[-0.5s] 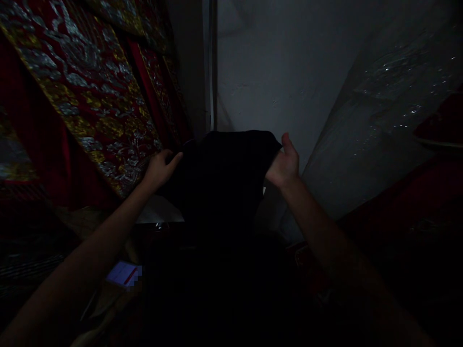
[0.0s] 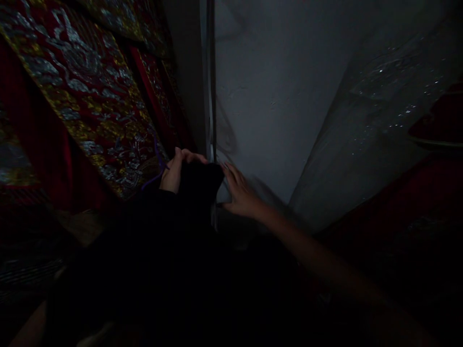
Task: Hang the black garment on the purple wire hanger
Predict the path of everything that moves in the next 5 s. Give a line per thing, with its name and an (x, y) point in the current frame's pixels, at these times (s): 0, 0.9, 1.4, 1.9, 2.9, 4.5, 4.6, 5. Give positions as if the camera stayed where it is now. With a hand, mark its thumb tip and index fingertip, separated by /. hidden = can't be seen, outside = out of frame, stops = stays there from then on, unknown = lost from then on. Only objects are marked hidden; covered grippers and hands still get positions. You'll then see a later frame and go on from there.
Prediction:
black garment: (156, 246) (205, 212) (212, 223) (205, 222) (216, 218) (203, 221) (206, 223) (223, 267)
purple wire hanger: (161, 173) (219, 145) (215, 163) stops
left hand: (177, 146)/(194, 164) (185, 215)/(183, 210) (182, 227)/(179, 224) (189, 247)/(187, 239) (221, 228)/(222, 222) unknown
right hand: (221, 202)/(218, 167) (262, 171)/(263, 153) (243, 189)/(248, 167) (222, 212)/(218, 222) (223, 224)/(222, 234) (222, 213)/(221, 222) (229, 212)/(228, 222) (237, 214)/(233, 222)

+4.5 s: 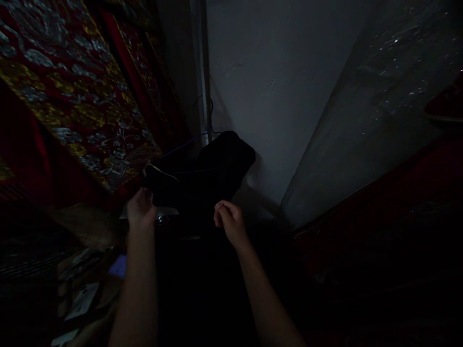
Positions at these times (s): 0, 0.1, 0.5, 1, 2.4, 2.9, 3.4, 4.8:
black garment: (199, 212) (202, 214) (219, 256) (215, 261) (207, 221) (227, 211) (220, 205) (174, 216)
purple wire hanger: (205, 149) (205, 149) (205, 149) (205, 149) (230, 152) (220, 143) (214, 144) (156, 155)
right hand: (218, 204)/(217, 213) (225, 202)/(224, 212) (234, 204)/(230, 211) (221, 208)/(215, 214) (237, 197)/(230, 174) (267, 146)/(260, 155) (266, 150)/(249, 161) (226, 154)/(228, 157)

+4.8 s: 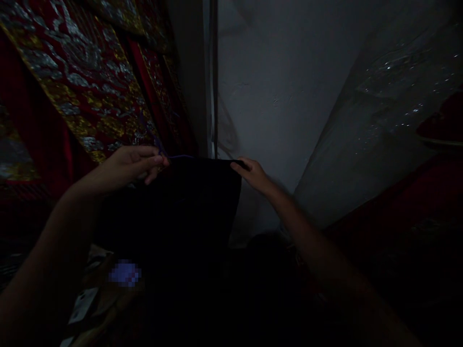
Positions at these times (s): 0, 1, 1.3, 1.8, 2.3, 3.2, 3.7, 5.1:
black garment: (181, 222) (214, 198) (215, 210) (214, 214) (212, 214) (210, 215) (207, 217) (199, 222)
purple wire hanger: (168, 164) (215, 145) (216, 161) stops
left hand: (164, 159)/(164, 166) (211, 205)/(210, 199) (214, 228)/(215, 227) (219, 235)/(223, 234) (216, 235)/(214, 227) (221, 240)/(221, 244) (221, 240)/(220, 245) (152, 200)/(154, 205)
right hand: (231, 164)/(233, 167) (278, 130)/(260, 137) (275, 163)/(262, 166) (218, 248)/(219, 245) (220, 237)/(217, 238) (220, 238)/(218, 238) (229, 187)/(238, 183) (222, 217)/(221, 212)

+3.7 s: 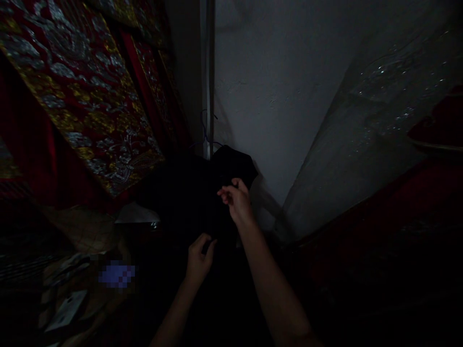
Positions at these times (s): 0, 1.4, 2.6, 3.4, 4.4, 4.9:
black garment: (201, 217) (193, 222) (200, 272) (199, 234) (210, 214) (219, 212)
left hand: (215, 240)/(213, 245) (144, 199)/(145, 205) (193, 211)/(194, 208) (178, 231)/(176, 227) (163, 156)/(172, 155) (172, 150)/(175, 155)
right hand: (223, 187)/(233, 183) (216, 217)/(215, 212) (195, 238)/(201, 233) (218, 170)/(223, 177) (253, 159)/(250, 162) unknown

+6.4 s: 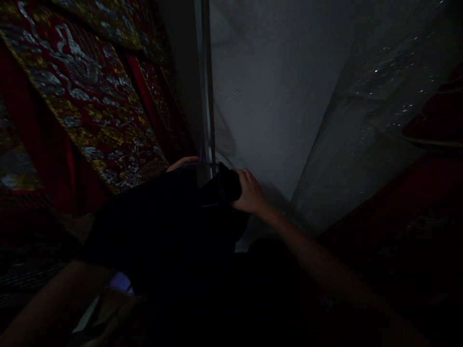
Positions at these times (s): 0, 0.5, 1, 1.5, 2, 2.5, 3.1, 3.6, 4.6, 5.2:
black garment: (174, 236) (206, 214) (209, 215) (213, 219) (212, 219) (210, 220) (212, 223) (205, 236) (226, 233) (215, 227)
purple wire hanger: (203, 178) (212, 161) (212, 161) (212, 161) (212, 161) (212, 161) (212, 161) (212, 161) (212, 161) (220, 162)
left hand: (197, 163)/(199, 159) (178, 192)/(178, 190) (197, 217)/(195, 215) (222, 240)/(222, 236) (220, 240)/(221, 242) (222, 221)/(222, 217) (206, 158)/(207, 163) (159, 211)/(160, 210) (221, 229)/(220, 230) (177, 187)/(180, 189)
right hand: (230, 198)/(231, 170) (238, 178)/(240, 147) (214, 208)/(220, 215) (219, 226)/(223, 242) (219, 218)/(217, 229) (217, 159)/(215, 169) (215, 175)/(217, 187) (228, 217)/(224, 227) (231, 164)/(227, 173) (241, 176)/(253, 185)

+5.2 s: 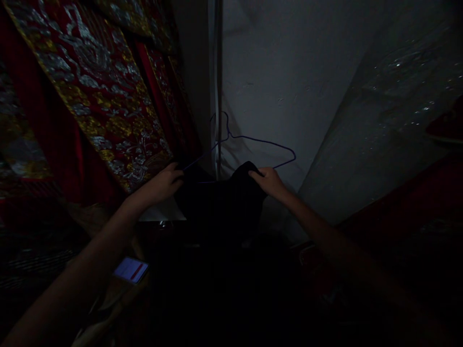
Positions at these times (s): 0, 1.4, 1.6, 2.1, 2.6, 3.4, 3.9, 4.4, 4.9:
black garment: (221, 222) (230, 207) (235, 203) (221, 219) (188, 228) (224, 221) (218, 215) stops
purple wire hanger: (230, 156) (221, 152) (220, 147) (215, 163) (179, 168) (222, 160) stops
left hand: (183, 181)/(186, 182) (191, 152)/(192, 152) (198, 148)/(199, 145) (220, 157)/(224, 163) (176, 145)/(173, 153) (218, 178)/(220, 165) (224, 227)/(226, 225) (240, 232)/(247, 233) (235, 226)/(237, 224)

